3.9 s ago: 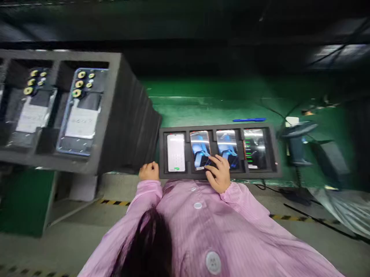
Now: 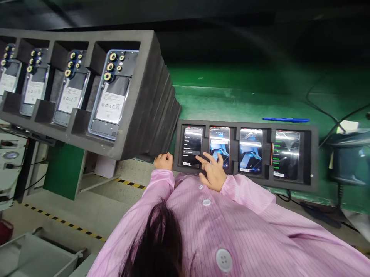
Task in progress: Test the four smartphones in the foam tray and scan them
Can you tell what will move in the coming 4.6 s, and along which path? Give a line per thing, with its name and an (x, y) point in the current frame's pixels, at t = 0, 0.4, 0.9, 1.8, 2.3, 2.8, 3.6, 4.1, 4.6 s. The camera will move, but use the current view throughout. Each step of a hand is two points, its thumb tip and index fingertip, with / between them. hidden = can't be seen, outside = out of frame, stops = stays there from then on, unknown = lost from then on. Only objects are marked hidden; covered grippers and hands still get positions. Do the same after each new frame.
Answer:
right hand: (201, 172)/(201, 171) (224, 175)/(225, 176) (249, 169)/(246, 170) (252, 170)/(248, 171) (253, 165)/(255, 155) (195, 159)/(195, 148) (226, 168)/(224, 167) (223, 168)/(221, 162) (244, 167)/(243, 161)

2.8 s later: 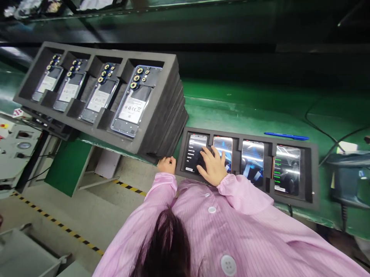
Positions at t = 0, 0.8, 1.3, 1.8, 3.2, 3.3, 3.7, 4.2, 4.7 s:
right hand: (198, 165)/(199, 154) (228, 177)/(226, 176) (225, 177)/(223, 171) (245, 178)/(245, 172) (205, 175)/(204, 171) (200, 173)/(199, 166) (199, 174)/(200, 175) (244, 181)/(239, 181) (245, 182)/(243, 181)

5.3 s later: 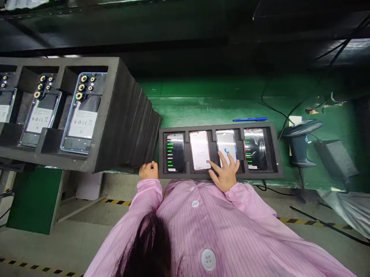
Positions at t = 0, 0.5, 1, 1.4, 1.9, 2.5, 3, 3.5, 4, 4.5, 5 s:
left hand: (152, 162)/(154, 167) (151, 162)/(153, 167) (173, 178)/(156, 158) (172, 174)/(158, 156) (171, 173)/(160, 159) (172, 173)/(160, 159) (169, 172)/(157, 159) (167, 169)/(156, 159) (172, 172)/(161, 159) stops
right hand: (210, 169)/(209, 163) (229, 170)/(227, 169) (220, 165)/(221, 158) (203, 169)/(201, 161) (202, 166)/(200, 160) (208, 160)/(208, 152) (204, 158)/(203, 147) (206, 159)/(204, 150) (203, 169)/(201, 165) (202, 166)/(202, 163) (204, 165)/(204, 162)

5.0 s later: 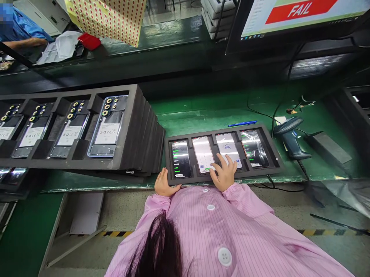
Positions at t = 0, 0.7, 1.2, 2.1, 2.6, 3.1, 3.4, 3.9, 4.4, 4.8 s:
right hand: (209, 169)/(209, 166) (204, 171)/(203, 165) (208, 171)/(207, 166) (240, 167)/(238, 164) (248, 164)/(245, 161) (242, 165)/(237, 161) (241, 169)/(235, 168) (231, 171)/(227, 171) (214, 172)/(213, 170) (231, 168)/(229, 163)

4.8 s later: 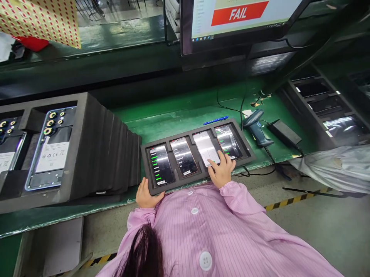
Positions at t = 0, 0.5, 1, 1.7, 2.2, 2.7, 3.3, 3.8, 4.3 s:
right hand: (211, 166)/(209, 161) (213, 163)/(211, 159) (213, 162)/(210, 158) (210, 164)/(207, 161) (209, 165)/(206, 162) (216, 164)/(214, 163) (212, 159)/(207, 156) (194, 166)/(191, 162) (180, 164)/(179, 162)

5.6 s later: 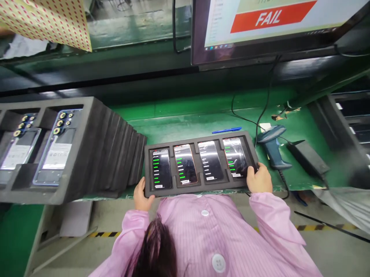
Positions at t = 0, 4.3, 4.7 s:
black foam tray with four lit smartphones: (202, 163) (218, 177) (218, 177)
dark gray handheld barcode scanner: (273, 146) (332, 191) (327, 192)
left hand: (154, 192)/(144, 179) (210, 112)/(212, 108) (215, 112)/(214, 108)
right hand: (251, 166)/(256, 162) (298, 187)/(302, 186) (298, 187)/(296, 185)

